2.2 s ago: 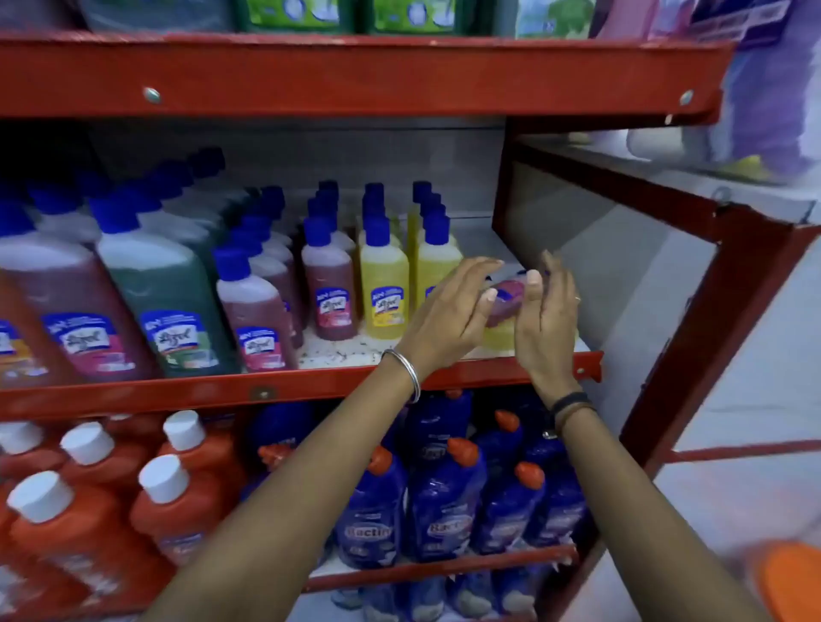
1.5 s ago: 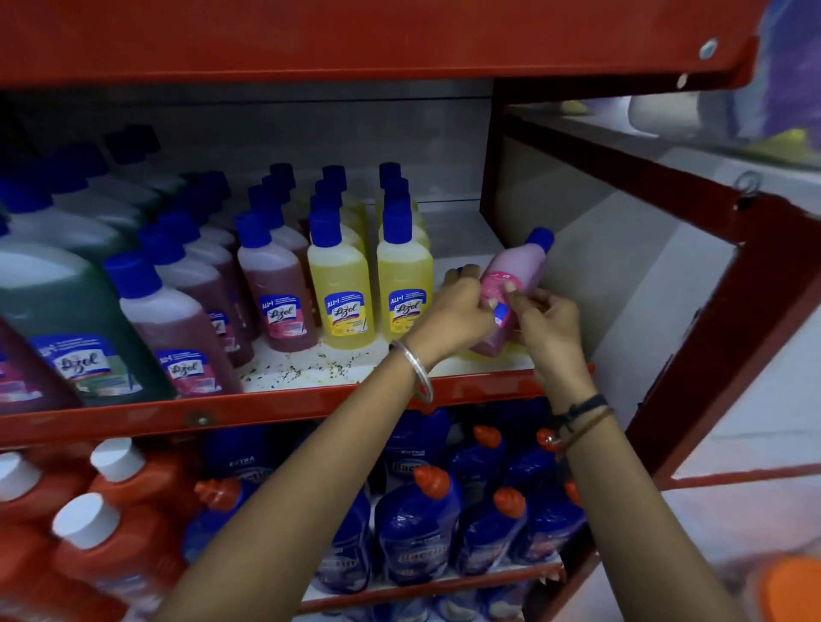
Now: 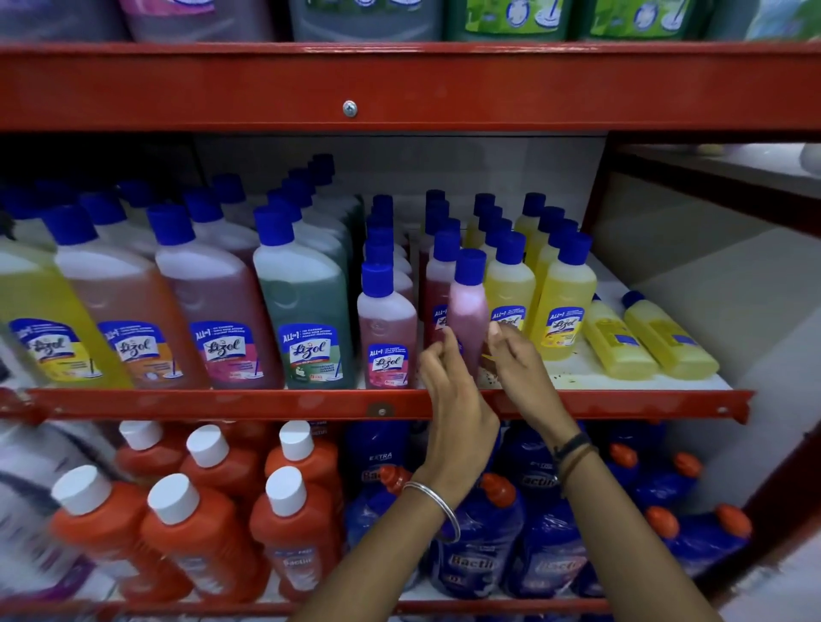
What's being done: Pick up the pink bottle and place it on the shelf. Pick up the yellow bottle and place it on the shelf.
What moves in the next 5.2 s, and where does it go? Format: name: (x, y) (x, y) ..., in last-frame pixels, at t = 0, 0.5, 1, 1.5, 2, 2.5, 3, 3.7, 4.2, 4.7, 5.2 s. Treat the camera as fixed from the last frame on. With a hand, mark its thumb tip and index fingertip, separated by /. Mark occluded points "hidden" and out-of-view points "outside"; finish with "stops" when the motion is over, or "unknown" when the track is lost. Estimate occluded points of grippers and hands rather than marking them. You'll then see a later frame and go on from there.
small pink bottle with blue cap: (467, 312) (456, 314) (453, 322) stops
small yellow bottle with blue cap: (616, 341) (616, 341) (616, 341) (623, 329) (638, 311) (522, 322) (529, 320) (520, 322) stops
small yellow bottle with blue cap: (668, 339) (668, 339) (668, 339) (668, 339) (668, 339) (668, 339) (668, 339) (668, 339) (673, 336) (665, 318) (597, 324)
left hand: (463, 390)/(442, 324) (469, 389)/(429, 325) (558, 356)/(553, 314) (614, 350)/(607, 343) (608, 364)/(598, 307) (519, 380)/(494, 328) (504, 388)/(516, 334) (557, 379)/(532, 321) (653, 344)/(633, 333) (670, 362)/(660, 332) (593, 389)/(576, 324)
right hand: (483, 322)/(471, 347) (472, 332)/(469, 318) (595, 323)/(590, 313) (628, 336)/(636, 336) (628, 339)/(648, 323) (521, 356)/(538, 324) (522, 346)/(532, 327) (572, 337)/(560, 311) (687, 333)/(692, 341) (659, 345)/(664, 334) (590, 368)/(610, 336)

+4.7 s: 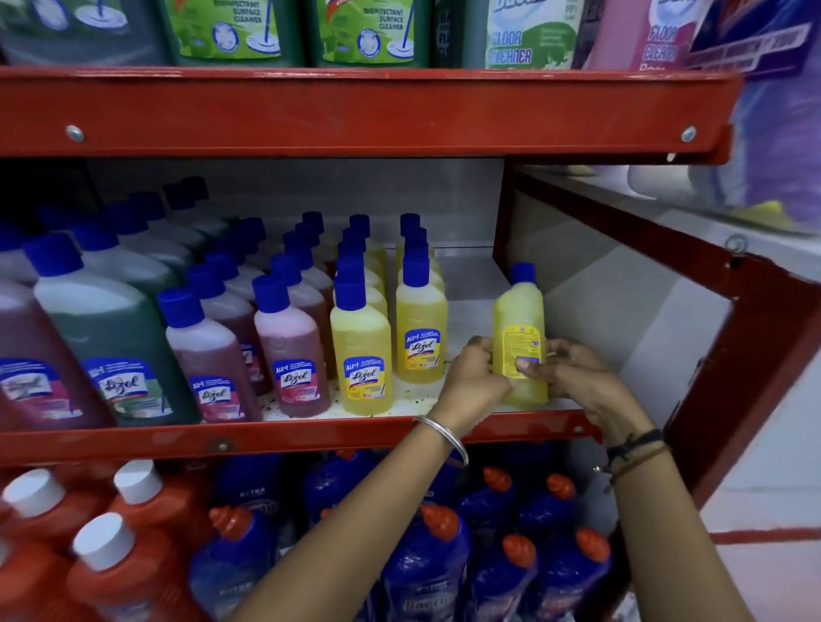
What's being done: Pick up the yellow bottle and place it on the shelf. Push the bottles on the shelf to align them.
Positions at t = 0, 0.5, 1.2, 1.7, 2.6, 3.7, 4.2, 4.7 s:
small pink bottle with blue cap: (290, 349) (290, 349) (290, 349) (290, 349) (290, 349) (290, 349) (285, 344) (267, 347)
small yellow bottle with blue cap: (361, 346) (361, 346) (361, 346) (361, 346) (342, 357) (349, 356) stops
small yellow bottle with blue cap: (520, 337) (441, 347) (431, 346) (428, 347) stops
left hand: (519, 383)/(510, 353) (437, 414)/(420, 347) (424, 416)/(416, 356) (422, 424)/(394, 349) (321, 393)/(313, 345) (242, 412)/(281, 361) (226, 379)/(265, 356) (202, 400)/(250, 362)
right hand: (515, 365)/(525, 353) (437, 392)/(460, 359) (436, 381)/(442, 363) (441, 366)/(431, 355) (346, 426)/(375, 361) (343, 433)/(358, 370) (250, 395)/(319, 356) (247, 385)/(314, 351)

